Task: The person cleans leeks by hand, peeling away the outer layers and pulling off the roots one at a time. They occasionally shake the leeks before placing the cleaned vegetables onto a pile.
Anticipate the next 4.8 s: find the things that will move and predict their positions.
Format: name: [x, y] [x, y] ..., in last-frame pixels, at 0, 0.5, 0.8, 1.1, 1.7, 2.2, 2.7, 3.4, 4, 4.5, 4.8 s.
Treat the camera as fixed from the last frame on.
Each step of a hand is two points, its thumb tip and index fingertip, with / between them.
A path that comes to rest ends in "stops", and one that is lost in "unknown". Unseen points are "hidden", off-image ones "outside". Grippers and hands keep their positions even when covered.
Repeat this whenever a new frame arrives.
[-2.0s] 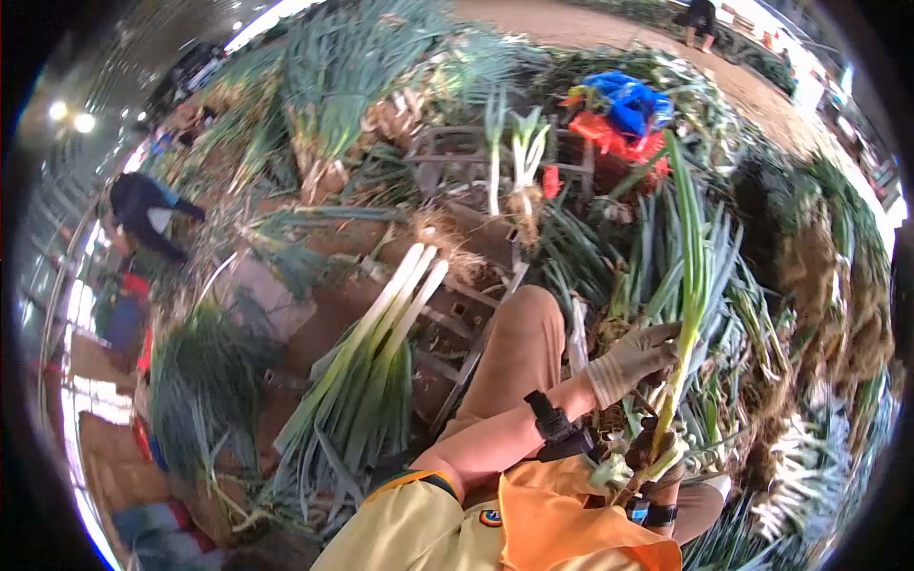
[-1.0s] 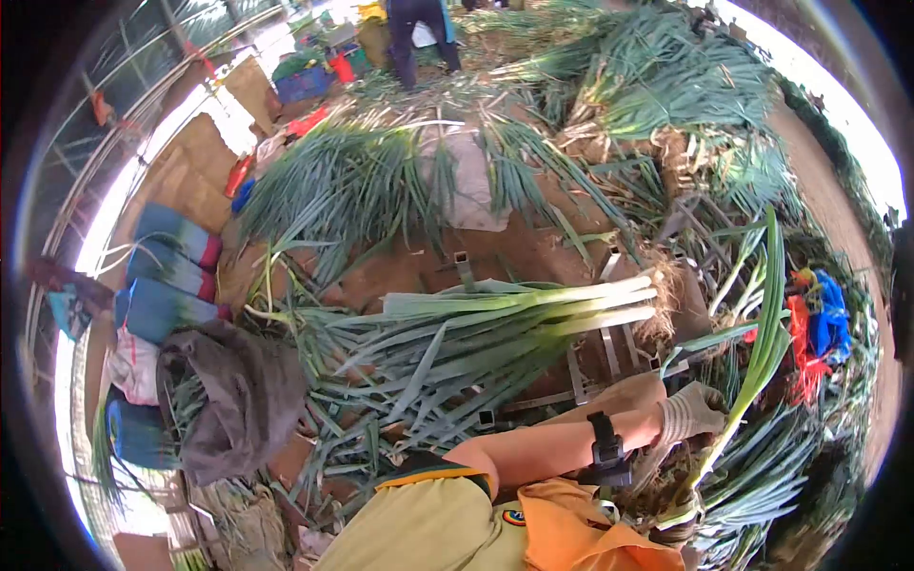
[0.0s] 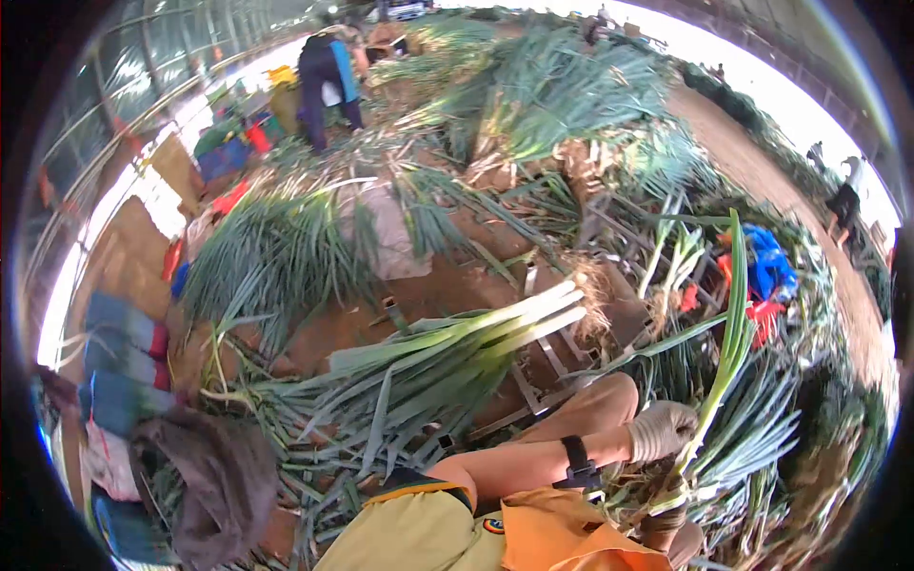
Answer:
slender leek with light green leaves: [707, 414] [690, 394] [732, 418] [755, 486] [737, 529] [763, 482] [743, 371] [759, 420] [665, 412] [667, 407] [620, 394]
pale strip of leek peel: hidden hidden hidden hidden hidden hidden hidden [694, 517] outside outside outside
left hand: [689, 436]/[687, 434] [691, 417]/[700, 398] [727, 435]/[738, 420] [746, 494]/[752, 487] [689, 547]/[691, 546] [787, 443]/[789, 447] [770, 325]/[765, 329] [764, 369]/[761, 366] [688, 371]/[683, 374] [690, 366]/[686, 365] [643, 350]/[639, 355]
right hand: [656, 474]/[666, 467] [649, 481]/[662, 469] [648, 502]/[663, 483] [682, 538]/[679, 523] outside/[688, 565] [746, 517]/[747, 504] outside [666, 543]/[674, 530] outside outside outside

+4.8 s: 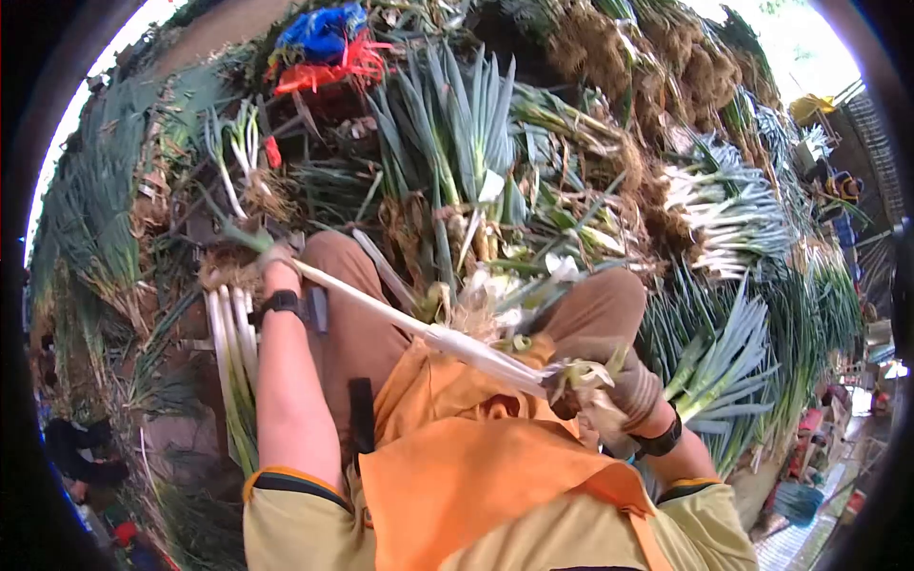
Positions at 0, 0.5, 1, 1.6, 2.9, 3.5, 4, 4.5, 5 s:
slender leek with light green leaves: [321, 278] [321, 267] [321, 258] [363, 172] [249, 155] stops
thick leek with fanned leaves: hidden hidden hidden hidden hidden hidden [497, 196] [506, 208] [517, 217]
leek with thin brownish stalk: hidden hidden hidden hidden hidden [446, 171] [440, 185] [439, 180] [423, 164]
pale strip of leek peel: [528, 378] [566, 343] [572, 339] [538, 306] hidden hidden hidden hidden hidden
left hand: [283, 239]/[287, 245] [275, 244]/[281, 250] [290, 215]/[286, 219] [407, 209]/[408, 201] [264, 162]/[261, 161] [423, 203]/[423, 197] [458, 243]/[454, 255] [462, 239]/[457, 240] [437, 227]/[435, 233]
right hand: [578, 379]/[550, 366] [525, 361]/[515, 296] [610, 328]/[600, 286] [389, 284]/[394, 278] [417, 331]/[414, 326] [460, 240]/[474, 246] [479, 292]/[475, 284] [504, 280]/[492, 284] [516, 271]/[521, 276]

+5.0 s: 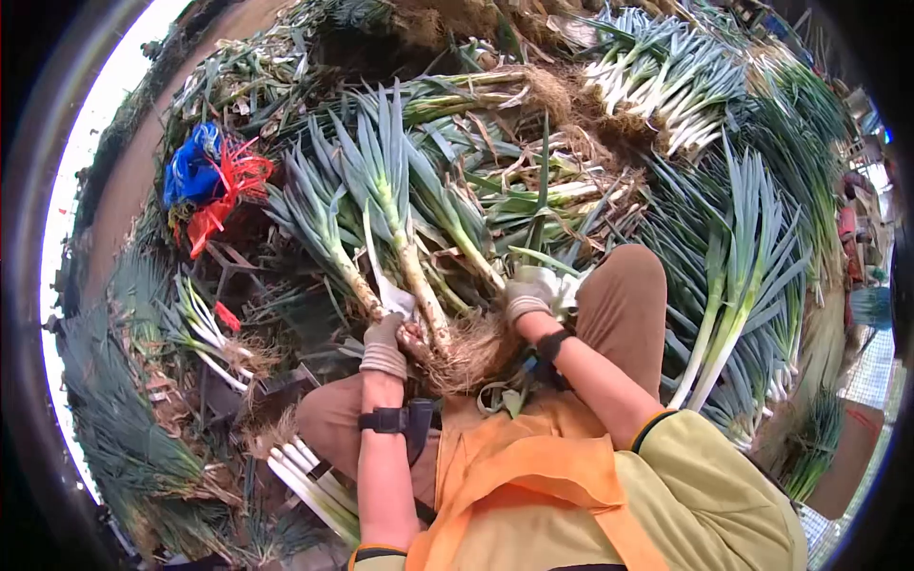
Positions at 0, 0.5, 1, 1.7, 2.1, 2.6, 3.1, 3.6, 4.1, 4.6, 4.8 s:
long leek with curved stalk: [407, 257] [417, 249] [415, 237] [400, 267] [398, 239] [365, 262] [411, 292] [393, 216] [347, 273] [277, 285] [329, 304]
thick leek with fanned leaves: [468, 250] [446, 246] [453, 228] [432, 251] [477, 227] stops
leek with papery pale skin: hidden hidden hidden [456, 261] [449, 246] [445, 235] [432, 256] stops
leek with thin brownish stalk: [346, 267] [361, 277] [365, 272] [373, 274] [366, 278] [343, 279] [364, 311] stops
left hand: [401, 314]/[402, 321] [433, 320]/[435, 323] [427, 324]/[424, 326] [433, 316]/[450, 309] [423, 331]/[430, 327] [411, 336]/[412, 329] [383, 293]/[400, 286] [376, 215]/[367, 180] [334, 293]/[319, 268] [265, 331]/[262, 280] [307, 339]/[320, 301]
right hand: [501, 292]/[509, 292] [467, 310]/[480, 304] [491, 293]/[500, 286] [467, 312]/[473, 313] [457, 289]/[470, 272] [440, 284]/[450, 273] [493, 383]/[490, 364] [473, 290]/[460, 282] [472, 339]/[477, 334] [456, 384]/[418, 358] [446, 404]/[428, 374]

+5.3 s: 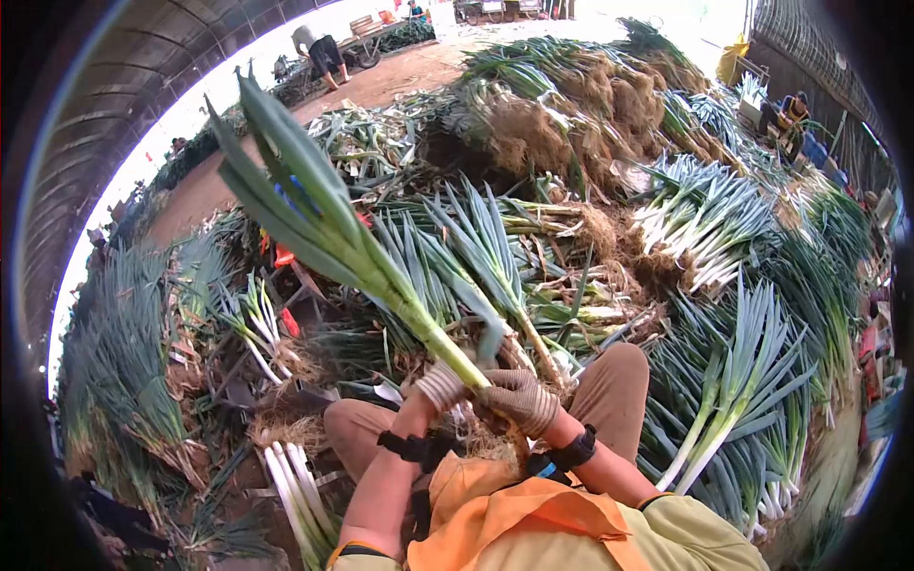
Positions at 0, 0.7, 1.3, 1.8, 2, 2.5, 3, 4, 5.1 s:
long leek with curved stalk: [414, 317] [403, 305] [394, 286] [316, 263] [351, 269] [286, 280] [281, 284] [357, 322] [275, 367]
left hand: [468, 361]/[474, 355] [478, 417]/[480, 408] [372, 248]/[372, 249] [274, 217]/[291, 208] [307, 220]/[336, 208] [248, 226]/[255, 224] [243, 240]/[245, 252] [326, 270]/[327, 269] [245, 347]/[249, 355]
right hand: [481, 389]/[469, 390] [468, 386]/[467, 360] [455, 356]/[438, 334] [506, 383]/[493, 370] [417, 329]/[406, 307] [486, 386]/[478, 369] [507, 410]/[499, 375] [428, 389]/[429, 374] [583, 432]/[567, 419]

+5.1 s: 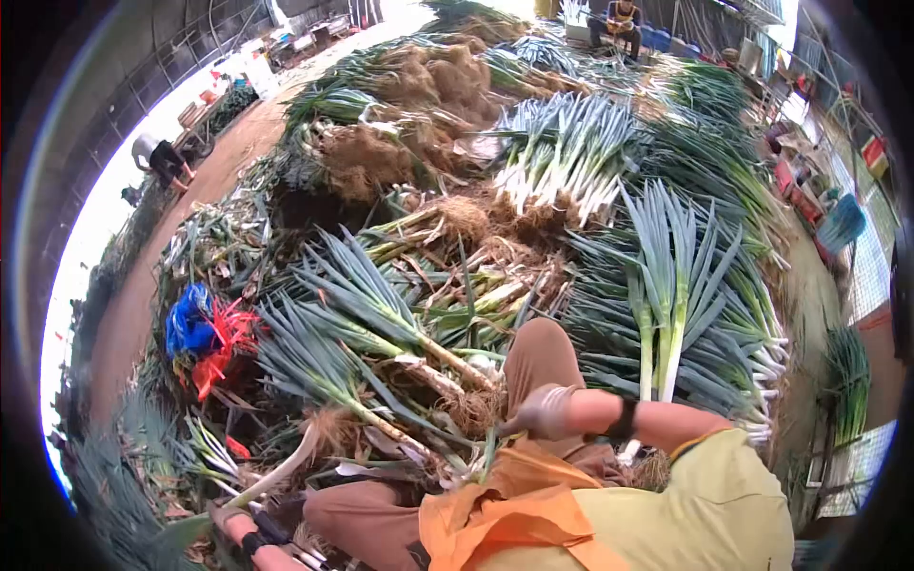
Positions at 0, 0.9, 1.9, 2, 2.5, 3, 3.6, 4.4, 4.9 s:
thick leek with fanned leaves: [421, 340] [421, 340] [376, 380] [352, 377] [368, 412] [381, 408] [387, 420] [377, 425] [379, 420]
left hand: [212, 493]/[220, 498] [443, 401]/[436, 391] [350, 382]/[357, 372] [323, 390]/[328, 371] [372, 424]/[382, 416] [358, 428]/[367, 410] [371, 421]/[370, 420] [362, 431]/[367, 423] [383, 431]/[388, 432]
right hand: [519, 436]/[497, 432] [502, 229]/[512, 224] [455, 446]/[448, 421] [437, 447]/[428, 419] [429, 457]/[424, 467] [457, 462]/[461, 467] [452, 464]/[459, 453] [451, 465]/[455, 447] [457, 459]/[456, 438]

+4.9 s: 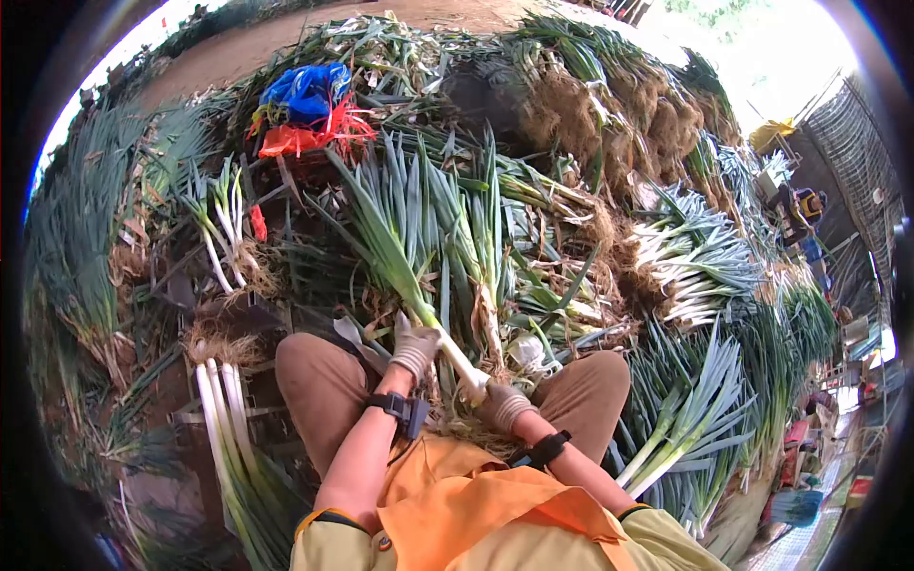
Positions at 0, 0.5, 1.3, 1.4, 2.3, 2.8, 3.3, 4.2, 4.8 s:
thick leek with fanned leaves: [426, 317] [420, 306] [337, 205] [355, 213] [317, 327] [309, 323] [316, 297] [309, 317] [362, 304]
left hand: [432, 331]/[432, 335] [410, 292]/[420, 301] [333, 137]/[332, 138] [345, 166]/[357, 150] [290, 289]/[290, 284] [284, 286]/[289, 277] [288, 245]/[286, 246] [286, 282]/[287, 296] [340, 255]/[347, 255]
right hand: [476, 409]/[487, 390] [467, 420]/[466, 403] [492, 383]/[481, 370] [463, 375]/[432, 355] [509, 372]/[488, 368] [555, 373]/[553, 354] [517, 408]/[495, 403] [582, 388]/[588, 345] [512, 417]/[508, 406]

